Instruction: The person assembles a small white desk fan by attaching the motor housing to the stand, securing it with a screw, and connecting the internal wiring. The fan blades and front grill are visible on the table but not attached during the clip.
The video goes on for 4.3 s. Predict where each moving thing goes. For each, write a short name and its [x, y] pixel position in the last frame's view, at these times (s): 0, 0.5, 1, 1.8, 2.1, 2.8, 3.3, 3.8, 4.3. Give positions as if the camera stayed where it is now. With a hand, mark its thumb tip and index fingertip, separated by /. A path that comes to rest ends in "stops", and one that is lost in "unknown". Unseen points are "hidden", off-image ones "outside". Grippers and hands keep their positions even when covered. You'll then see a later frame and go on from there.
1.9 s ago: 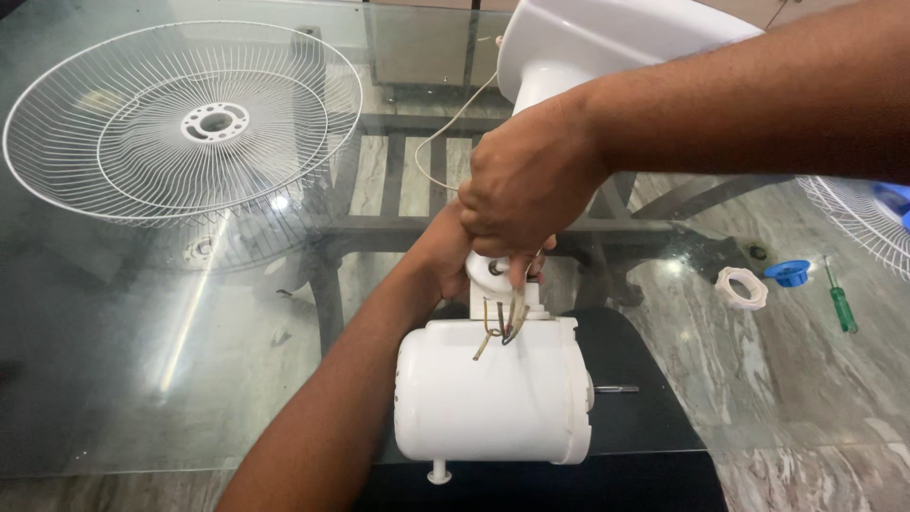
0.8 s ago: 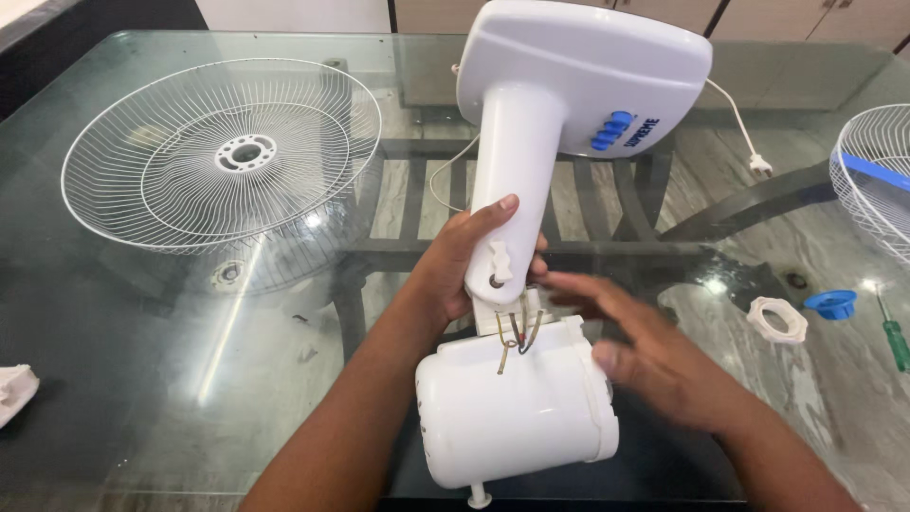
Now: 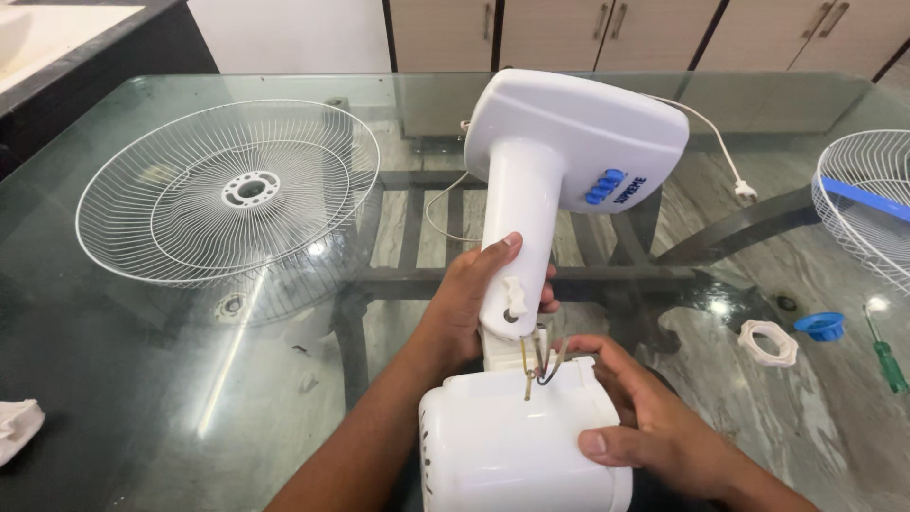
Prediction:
white desk fan body: [515, 277] [515, 260] [496, 285] [528, 206] [527, 205] [561, 202] [547, 184] stops
left hand: [514, 235]/[537, 256] [431, 197]/[537, 202] [454, 243]/[518, 214] [542, 280]/[507, 188] [545, 281]/[502, 188] [575, 166]/[543, 135] [581, 168]/[544, 121] [575, 175]/[544, 112] [578, 180]/[542, 103]
right hand: [591, 441]/[564, 343] [600, 434]/[555, 353] [671, 245]/[535, 238] [693, 21]/[513, 108] [631, 184]/[621, 187] [534, 126]/outside [610, 70]/outside outside outside

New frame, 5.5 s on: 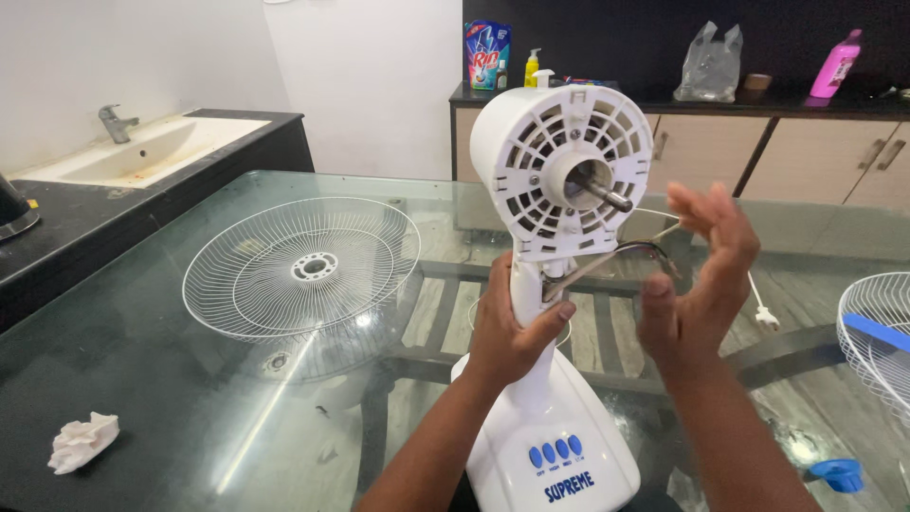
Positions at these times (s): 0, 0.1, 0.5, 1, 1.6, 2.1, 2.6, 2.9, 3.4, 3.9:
white desk fan body: [532, 306] [534, 303] [545, 301] [548, 302] [547, 298] [559, 286] [571, 271] [572, 267] [572, 271] [569, 278]
left hand: [570, 306]/[533, 250] [570, 308]/[543, 259] [552, 301]/[540, 258] [507, 291]/[525, 260] [512, 282]/[503, 239] [520, 293]/[503, 257] [538, 313]/[543, 287] [564, 350]/[539, 289] [556, 376]/[535, 291] [564, 376]/[531, 292]
right hand: [643, 276]/[711, 196] [648, 304]/[700, 245] [625, 301]/[641, 270] [560, 351]/[579, 278] [522, 378]/[547, 308] [530, 359]/[566, 289] [551, 340]/[581, 289] [585, 366]/[592, 321] [589, 379]/[589, 323] [577, 387]/[583, 323]

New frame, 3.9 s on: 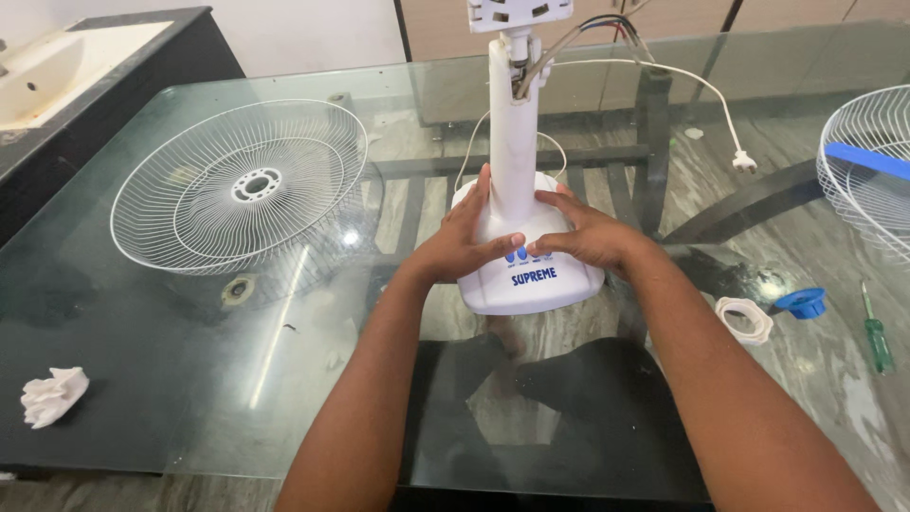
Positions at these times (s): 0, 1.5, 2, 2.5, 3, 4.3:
left hand: [519, 248]/[480, 168] [524, 256]/[479, 186] [514, 254]/[492, 187] [516, 247]/[477, 188] stops
right hand: [532, 256]/[538, 194] [543, 248]/[542, 197] [535, 248]/[548, 194] [544, 246]/[544, 197] [543, 237]/[548, 198] [535, 249]/[548, 194]

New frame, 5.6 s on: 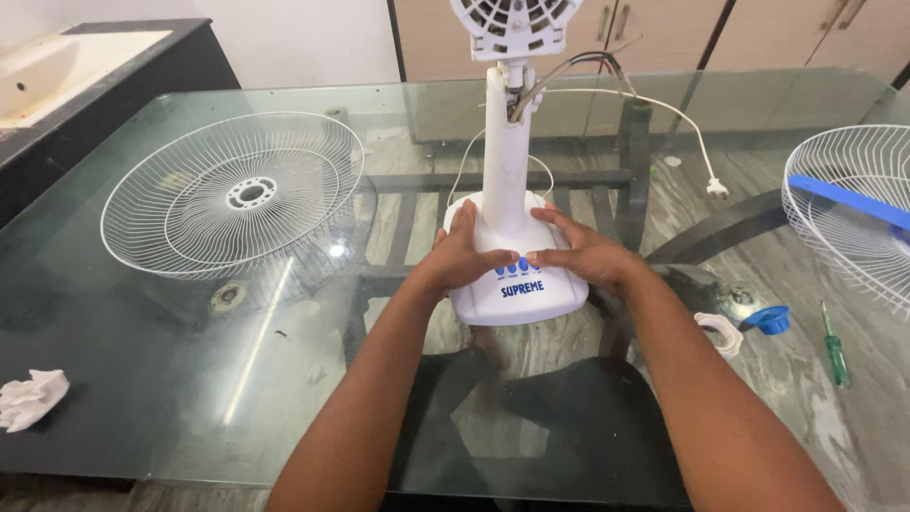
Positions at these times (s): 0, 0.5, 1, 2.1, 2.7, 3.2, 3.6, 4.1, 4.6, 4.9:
left hand: [514, 259]/[467, 201] [512, 264]/[476, 207] [512, 268]/[465, 202] [515, 251]/[472, 208] [516, 262]/[470, 205] [513, 260]/[477, 211] [507, 266]/[469, 202] [515, 267]/[471, 201] [474, 215]/[460, 198] [497, 205]/[487, 185]
right hand: [527, 262]/[533, 210] [525, 265]/[537, 212] [526, 262]/[536, 213] [530, 262]/[538, 214] [526, 265]/[539, 213] [551, 214]/[535, 215] [559, 215]/[538, 211] [528, 252]/[541, 210] [568, 211]/[570, 211] [530, 222]/[535, 222]

